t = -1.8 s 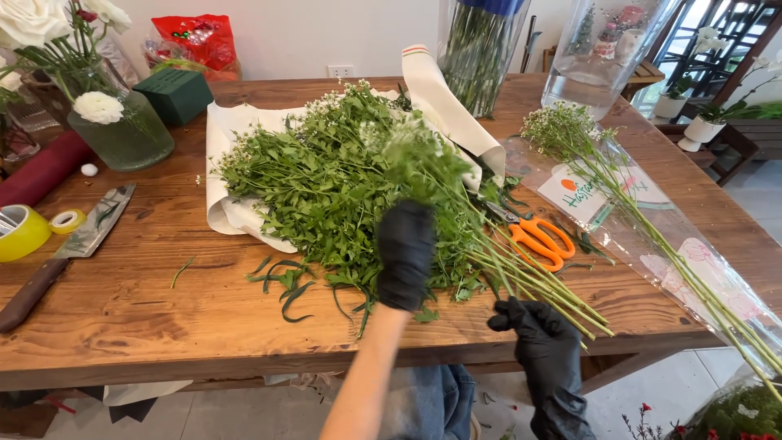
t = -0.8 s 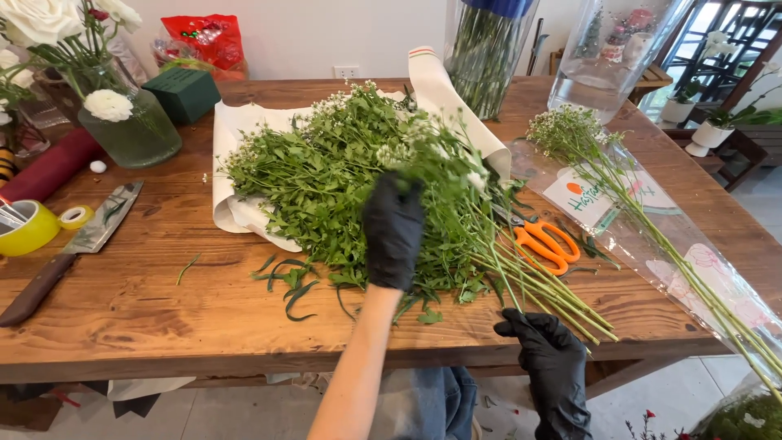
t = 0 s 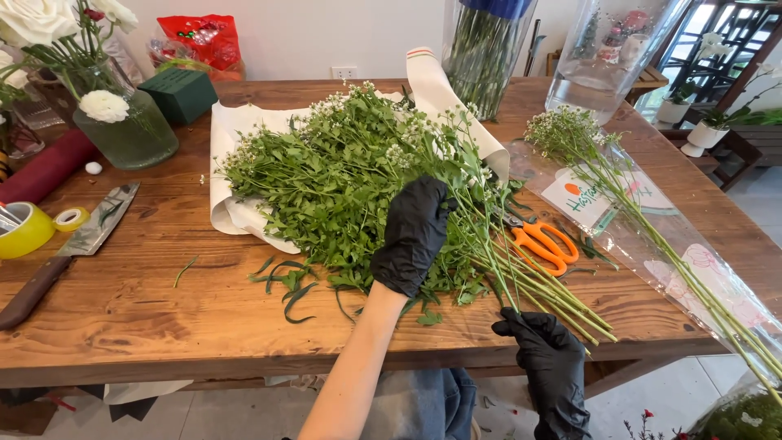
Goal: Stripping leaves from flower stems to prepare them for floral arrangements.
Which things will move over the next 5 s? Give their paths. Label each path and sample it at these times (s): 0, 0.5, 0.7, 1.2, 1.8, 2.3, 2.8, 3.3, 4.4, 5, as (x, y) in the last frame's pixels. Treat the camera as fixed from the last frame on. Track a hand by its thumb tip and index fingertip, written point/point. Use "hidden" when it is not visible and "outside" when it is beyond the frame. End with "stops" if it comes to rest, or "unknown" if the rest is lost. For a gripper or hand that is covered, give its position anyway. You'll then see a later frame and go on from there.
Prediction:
leafy stem with small white daisy flowers: (469, 202) (467, 201) (458, 198) (482, 191) (497, 201) (485, 202) (483, 200) (489, 198) (474, 195) (484, 198)
left hand: (442, 199)/(445, 192) (407, 194)/(395, 173) (446, 212)/(445, 209) (437, 212)/(447, 213) (377, 183)/(370, 178) (463, 200)/(456, 194) (382, 172)/(392, 167) (460, 208)/(468, 197) (427, 213)/(429, 195) (369, 169)/(379, 164)
right hand: (514, 328)/(505, 314) (512, 324)/(508, 316) (504, 327)/(508, 321) (509, 311)/(494, 321) (510, 310)/(496, 320) (514, 312)/(499, 320) (518, 315)/(502, 316) (513, 317)/(503, 306) (509, 320)/(505, 303) (507, 302)/(500, 293)

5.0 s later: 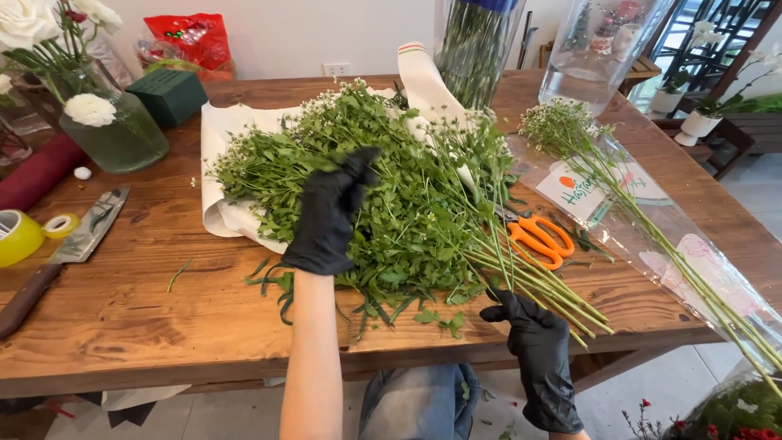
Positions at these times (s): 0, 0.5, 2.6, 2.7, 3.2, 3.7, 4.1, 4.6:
leafy stem with small white daisy flowers: (479, 196) (474, 197) (468, 189) (467, 187) (471, 199) (463, 197) (456, 196) (452, 196)
left hand: (361, 170)/(371, 165) (451, 212)/(456, 193) (473, 237)/(460, 250) (437, 217)/(433, 236) (418, 217)/(420, 172) (404, 187)/(403, 182) (461, 207)/(431, 184) (441, 213)/(438, 219)
right hand: (505, 300)/(497, 292) (500, 308)/(492, 293) (504, 309)/(495, 300) (509, 309)/(500, 303) (514, 313)/(506, 305) (512, 320)/(504, 310) (503, 327)/(495, 315) (503, 322)/(504, 305)

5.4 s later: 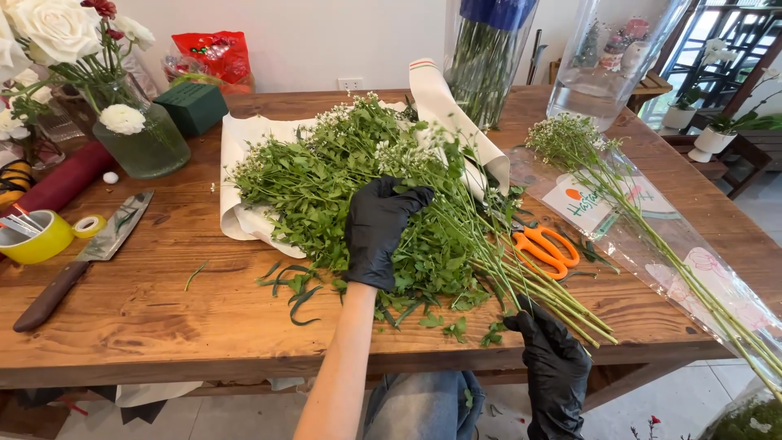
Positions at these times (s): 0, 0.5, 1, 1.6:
left hand: (412, 197)/(414, 190) (379, 172)/(376, 172) (451, 222)/(450, 203) (442, 202)/(449, 193)
right hand: (521, 320)/(532, 301) (521, 322)/(528, 318) (509, 326)/(527, 317) (510, 326)/(516, 316)

